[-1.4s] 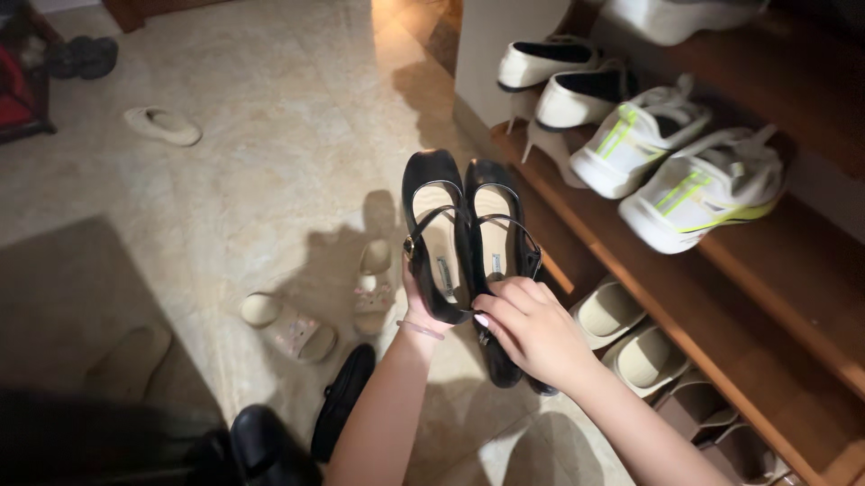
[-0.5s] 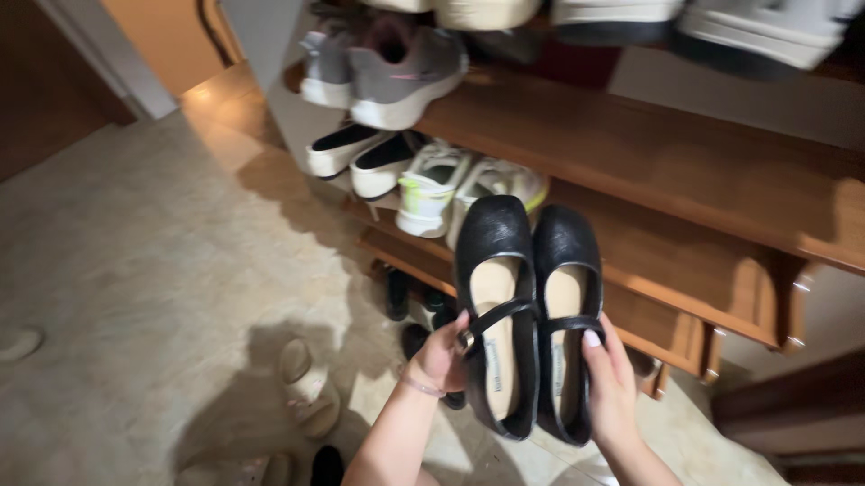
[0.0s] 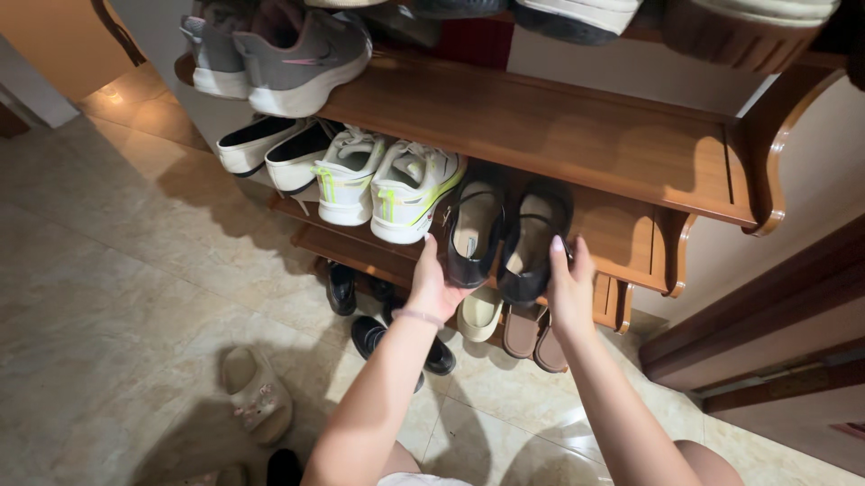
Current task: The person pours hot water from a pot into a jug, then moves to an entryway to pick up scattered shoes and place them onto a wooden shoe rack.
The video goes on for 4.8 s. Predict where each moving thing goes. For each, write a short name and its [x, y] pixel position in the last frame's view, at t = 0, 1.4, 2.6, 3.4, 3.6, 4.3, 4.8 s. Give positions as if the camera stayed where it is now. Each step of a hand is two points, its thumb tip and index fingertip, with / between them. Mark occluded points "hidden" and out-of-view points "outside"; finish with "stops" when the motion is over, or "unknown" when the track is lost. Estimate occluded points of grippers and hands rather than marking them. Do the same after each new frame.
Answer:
pair of black Mary Jane shoes with beige insoles: [503, 236] [499, 214] [509, 210] stops
pair of black chunky-heeled leather shoes: [401, 346] [401, 346] [398, 343] [330, 370] [336, 340] [359, 306] [286, 246]
left hand: [431, 232]/[466, 234] [458, 253]/[418, 224] [291, 472]/[286, 457] [278, 382]/[325, 353] [286, 348]/[332, 323] [329, 320]/[355, 319] [235, 298]/[285, 263]
right hand: [559, 243]/[574, 235] [485, 255]/[543, 199] [415, 383]/[414, 368] [370, 406]/[371, 390] [375, 389]/[375, 375] [394, 349]/[396, 332] [375, 336]/[376, 314]

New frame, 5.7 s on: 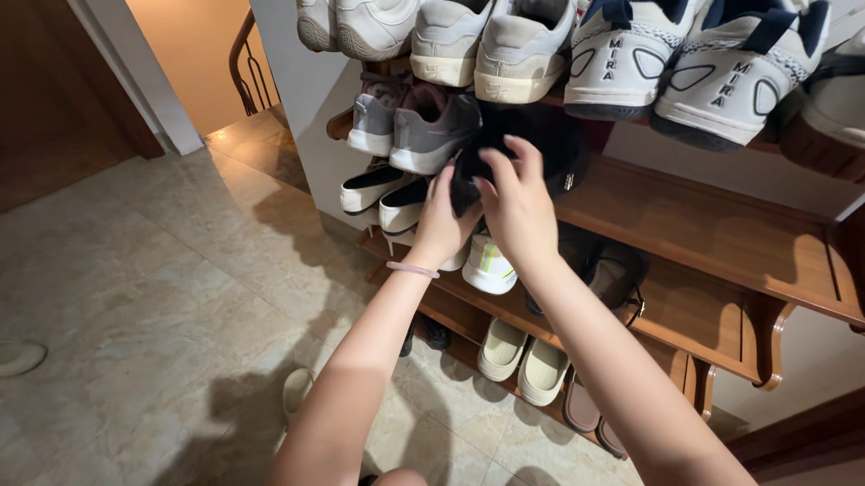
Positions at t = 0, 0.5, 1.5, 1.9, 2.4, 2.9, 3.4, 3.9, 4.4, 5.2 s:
pair of black chunky-heeled leather shoes: [520, 155] [514, 169] [507, 179] stops
left hand: [483, 201]/[450, 161] [472, 164]/[448, 139] [465, 213]/[425, 180] [413, 285]/[378, 266] outside outside outside outside outside outside
right hand: [480, 181]/[491, 153] [495, 217]/[553, 173] [495, 248]/[552, 193] [457, 317]/[469, 285] [402, 449]/[395, 421] outside outside outside outside/[381, 481] outside

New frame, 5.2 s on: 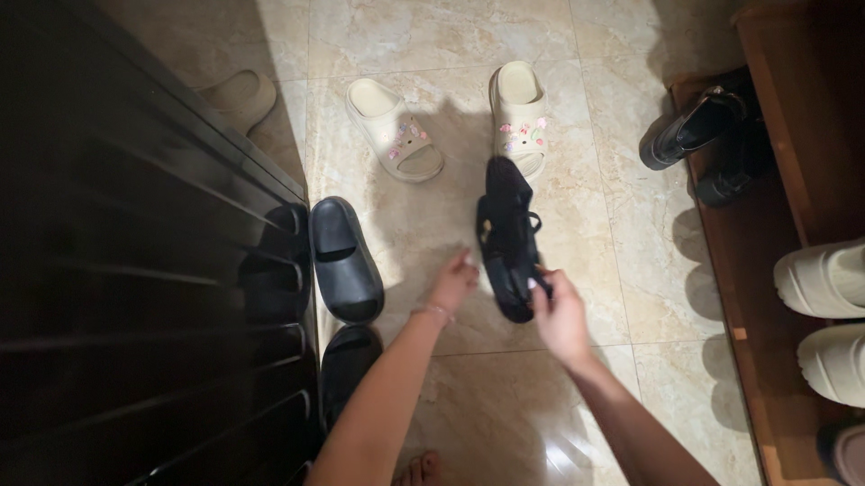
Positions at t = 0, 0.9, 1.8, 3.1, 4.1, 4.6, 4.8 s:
black suede heeled shoe: [514, 216] [530, 243] hidden hidden hidden hidden hidden
black slide sandal: [346, 259] [346, 259] [346, 259] [346, 259] [346, 259] [342, 257] [439, 253]
black slide sandal: [350, 371] [350, 371] [350, 371] [350, 371] [350, 371] [360, 416] [377, 336]
left hand: [471, 261]/[474, 251] [489, 291]/[471, 259] outside outside [343, 283]/[325, 265] [359, 377]/[353, 333] [365, 322]/[343, 300]
right hand: [535, 285]/[541, 282] [519, 269]/[523, 263] outside unknown

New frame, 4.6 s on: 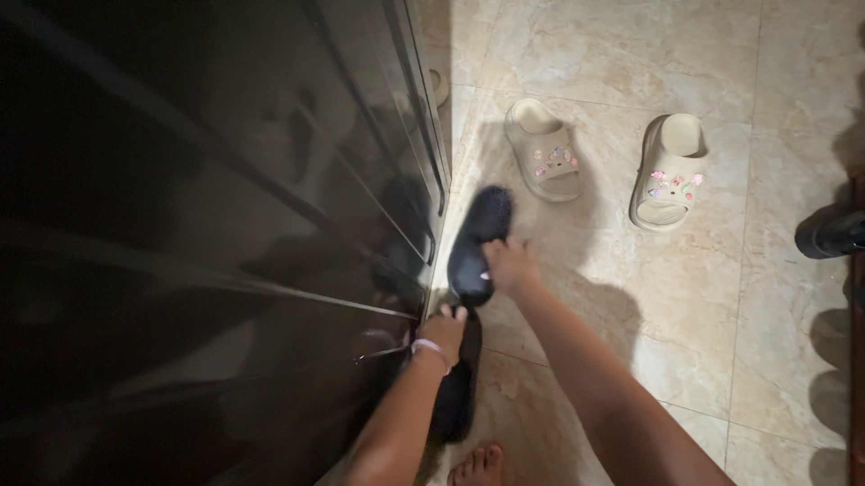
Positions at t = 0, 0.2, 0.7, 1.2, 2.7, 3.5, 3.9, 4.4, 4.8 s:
black slide sandal: [478, 244] [562, 267] [614, 265] [704, 307] [793, 416] [814, 373] [810, 366] outside outside
black slide sandal: [457, 378] [488, 319] [565, 289] [634, 299] [817, 368] [813, 332] [824, 325] outside outside
pair of glossy black shoes: [831, 235] [831, 235] [831, 235] [831, 235] outside outside outside [863, 221] [863, 221]
left hand: [452, 349]/[457, 311] [470, 305]/[456, 281] [552, 301]/[548, 272] [603, 311]/[600, 276] [846, 251]/outside [864, 209]/outside [848, 249]/outside [745, 154]/[754, 112] [570, 154]/[573, 118]
right hand: [486, 275]/[487, 247] [535, 254]/[556, 256] [568, 290]/[604, 260] [659, 303]/[668, 309] outside outside outside [772, 199]/[802, 188] [666, 178]/[661, 153]

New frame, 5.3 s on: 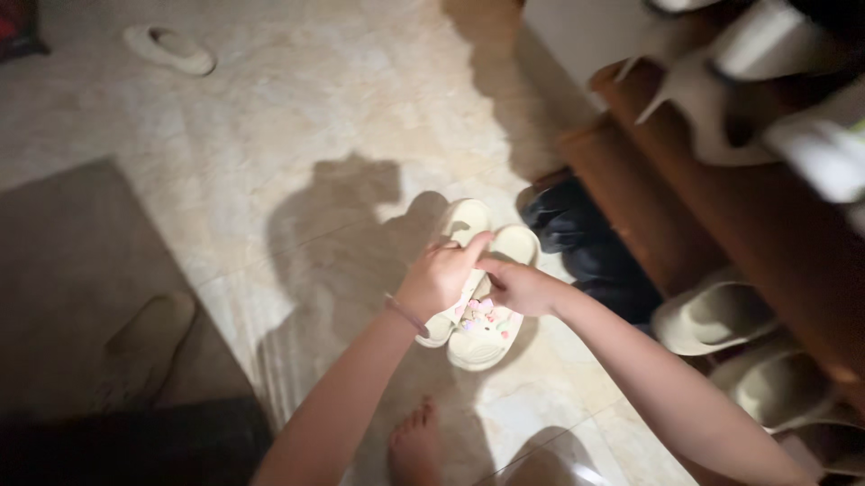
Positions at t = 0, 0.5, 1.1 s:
cream slide sandal with pink charms: [453, 270] [635, 254] hidden
cream slide sandal with pink charms: [492, 300] [677, 267] hidden
left hand: [470, 272]/[487, 236] [665, 276]/[689, 217] unknown
right hand: [492, 304]/[465, 272] [678, 305]/[679, 280] unknown

